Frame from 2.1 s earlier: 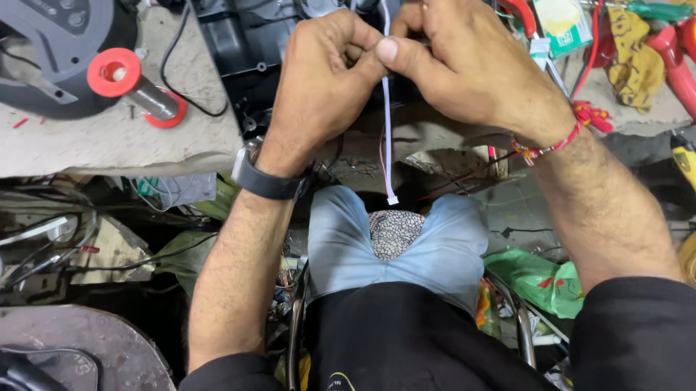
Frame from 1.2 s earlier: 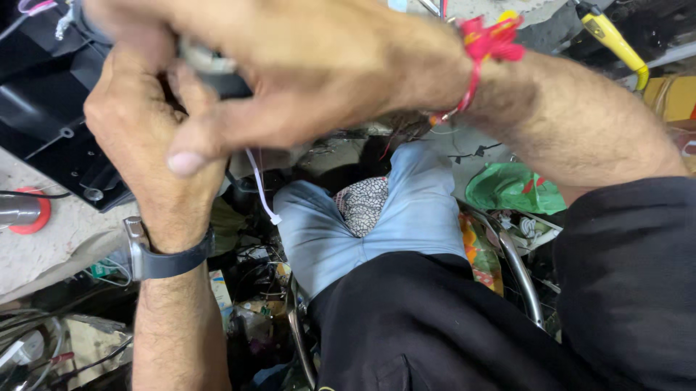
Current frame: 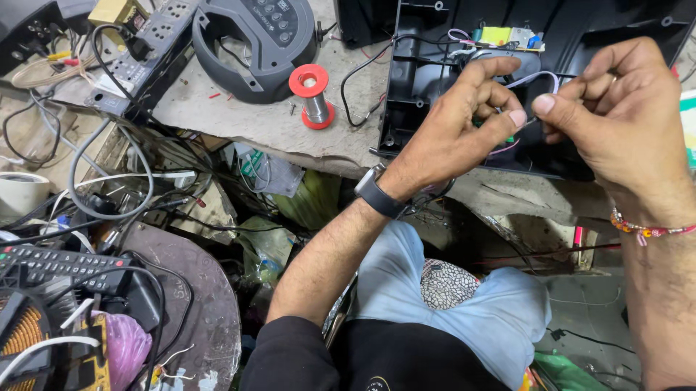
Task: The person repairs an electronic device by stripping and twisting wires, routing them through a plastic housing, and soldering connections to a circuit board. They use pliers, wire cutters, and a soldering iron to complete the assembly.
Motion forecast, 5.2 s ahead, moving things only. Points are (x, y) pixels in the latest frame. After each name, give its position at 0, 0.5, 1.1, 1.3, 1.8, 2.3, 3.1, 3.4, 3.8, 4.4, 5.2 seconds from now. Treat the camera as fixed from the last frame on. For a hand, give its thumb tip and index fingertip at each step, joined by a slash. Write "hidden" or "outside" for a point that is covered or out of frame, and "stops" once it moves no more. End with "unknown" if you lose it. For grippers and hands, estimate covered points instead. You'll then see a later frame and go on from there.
black plastic speaker housing: (533, 60) (533, 60) (533, 60) (533, 60) (533, 60) (533, 60) (533, 60) (543, 63) (546, 167) (585, 112) (579, 119)
lilac ribbon cable with white connector: (538, 81) (508, 136) (536, 100) (535, 100) (509, 122) (509, 121) (581, 137) (556, 85) (476, 58) (450, 60) (421, 63)
left hand: (528, 123)/(514, 62) (510, 125)/(509, 85) (525, 130)/(516, 118) (523, 127)/(518, 117) (512, 125)/(508, 116) (519, 124)/(511, 124) (493, 120)/(491, 91) (464, 172)/(474, 148) (438, 209)/(452, 191) (407, 172)/(390, 140) (433, 142)/(381, 51)
right hand: (547, 99)/(589, 77) (526, 108)/(568, 89) (542, 95)/(583, 80) (537, 99)/(571, 77) (549, 109)/(574, 87) (460, 222)/(442, 205) (517, 175)/(516, 152) (544, 95)/(558, 80) (484, 66)/(497, 60) (454, 83)/(456, 70) (443, 79)/(453, 73)

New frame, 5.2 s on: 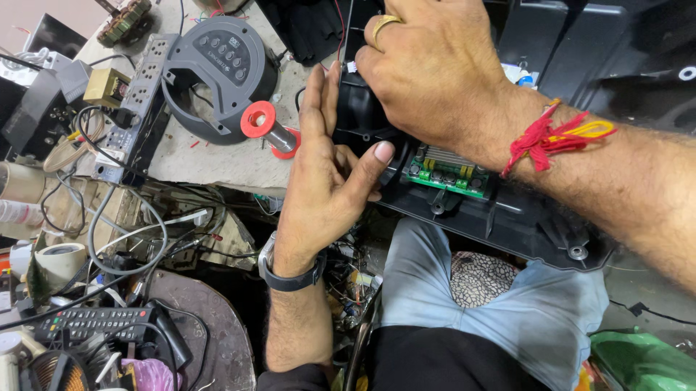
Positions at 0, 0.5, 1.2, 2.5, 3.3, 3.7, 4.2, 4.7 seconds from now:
black plastic speaker housing: (522, 98) (503, 95) (507, 82) (501, 110) (501, 110) (501, 110) (535, 91) (526, 87)
lilac ribbon cable with white connector: (352, 67) (353, 66) (368, 22) (573, 152) (520, 150) (493, 132) (373, 50) (367, 57)
black cable with red wire ends: (299, 96) (299, 96) (340, 62) (375, 42) (383, 98) (343, 159) (356, 198) (356, 198)
left hand: (384, 149)/(308, 67) (377, 153)/(309, 75) (345, 89)/(324, 74) (430, 97)/(420, 79) (342, 109)/(306, 67) (324, 76)/(323, 66) (347, 78)/(352, 50) (346, 79)/(351, 52)
right hand: (380, 78)/(390, 68) (375, 78)/(394, 68) (374, 38)/(381, 36) (481, 66)/(469, 66) (412, 87)/(428, 85) (385, 64)/(386, 40) (377, 63)/(389, 58) (372, 71)/(378, 62)

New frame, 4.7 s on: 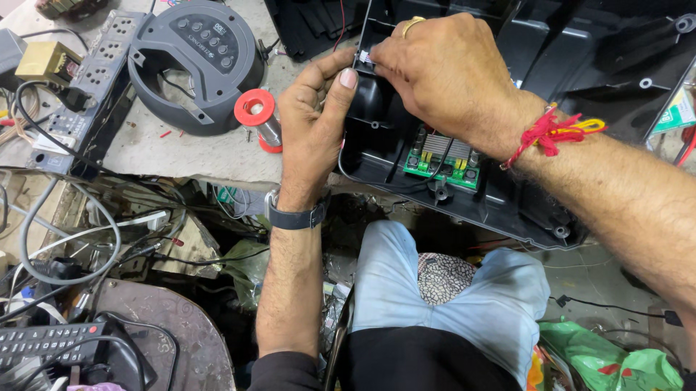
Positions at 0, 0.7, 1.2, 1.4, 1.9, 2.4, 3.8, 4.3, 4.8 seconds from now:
black plastic speaker housing: (522, 92) (516, 93) (520, 91) (518, 89) (526, 92) (524, 94) (514, 102) (477, 87) outside
lilac ribbon cable with white connector: (367, 58) (364, 57) (364, 57) (364, 56) (362, 42) (384, 26) (450, 126) stops
left hand: (351, 75)/(354, 50) (351, 77)/(353, 55) (348, 76)/(353, 56) (346, 75)/(353, 60) (332, 73)/(330, 45) (333, 61)/(339, 65) (374, 107)/(354, 77) (332, 80)/(336, 79) outside
right hand: (376, 70)/(381, 62) (379, 66)/(380, 62) (379, 66)/(384, 62) (375, 67)/(379, 58) (389, 51)/(377, 40) (400, 41)/(391, 29) outside/(671, 279) outside outside

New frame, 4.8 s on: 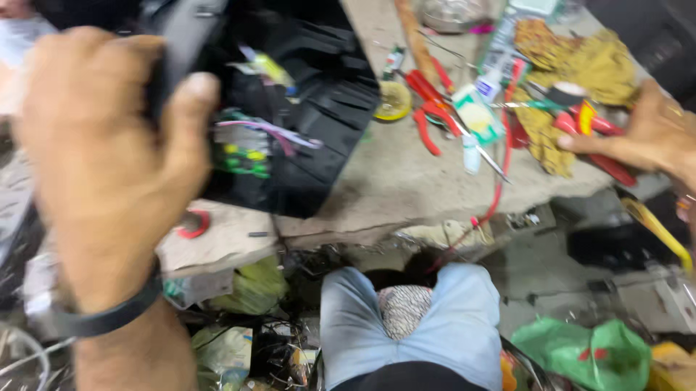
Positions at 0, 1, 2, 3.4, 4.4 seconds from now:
black plastic speaker housing: (266, 98) (341, 55) (400, 109) (400, 132) (411, 125)
red and yellow cutting pliers: (587, 117) hidden (492, 239) (497, 247) (473, 263)
left hand: (210, 86)/(165, 51) (311, 95)/(268, 47) (387, 192)/(370, 121) (369, 206)/(323, 73) (338, 169)/(325, 69)

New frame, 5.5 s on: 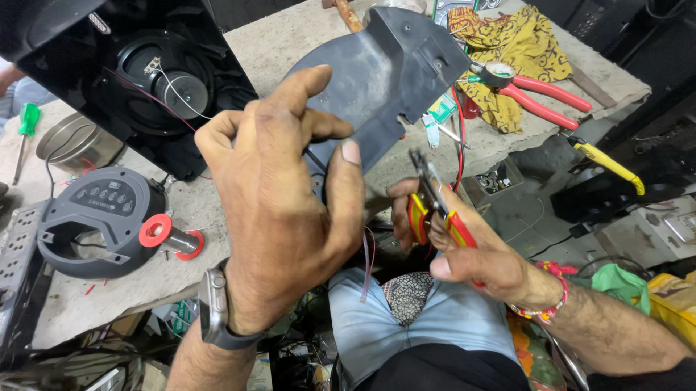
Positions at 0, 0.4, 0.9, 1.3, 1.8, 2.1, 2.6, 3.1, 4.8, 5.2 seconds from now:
black plastic speaker housing: (359, 98) (332, 71) (330, 72) (329, 73) (327, 74) (332, 72) (315, 86) (338, 77) hidden (352, 159)
lilac ribbon cable with white connector: (367, 266) (367, 266) (367, 266) (367, 266) (321, 191) (345, 160) (288, 40) outside hidden (281, 153)
black cable with red wire ends: (349, 189) (349, 189) (349, 189) (349, 189) (312, 140) (359, 248) (379, 68) outside hidden (274, 149)
red and yellow cutting pliers: (433, 206) (530, 180) (529, 125) (529, 85) stops
left hand: (352, 154)/(327, 77) (339, 139)/(348, 85) unknown
right hand: (448, 270)/(399, 196) (495, 195)/(540, 116) unknown

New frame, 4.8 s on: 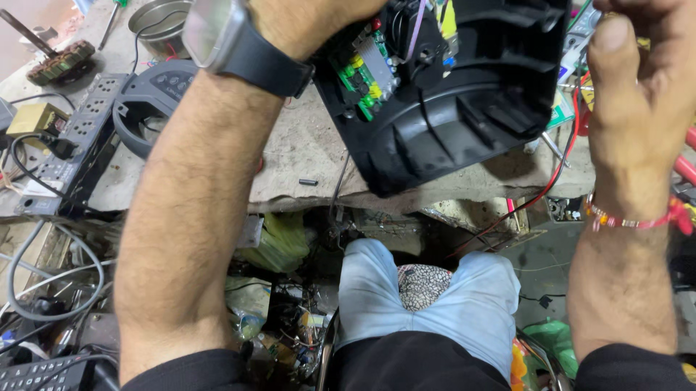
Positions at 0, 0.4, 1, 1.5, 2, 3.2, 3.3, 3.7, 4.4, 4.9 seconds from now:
black plastic speaker housing: hidden (436, 136) (431, 120) (441, 116) (441, 128) (430, 94) (428, 94) (430, 88) (428, 71) (428, 71)
lilac ribbon cable with white connector: hidden (386, 106) (364, 106) (360, 91) (335, 71) stops
black cable with red wire ends: hidden (366, 98) (357, 105) (349, 97) (285, 99) stops
right hand: (613, 39)/(616, 18) (544, 160)/(576, 106) (525, 73)/(523, 50) (452, 100)/(446, 73) (362, 82)/(351, 60) (470, 174)/(483, 149) (469, 174)/(482, 150) (480, 154)/(494, 137) (493, 163)/(503, 129) (516, 124)/(521, 100)

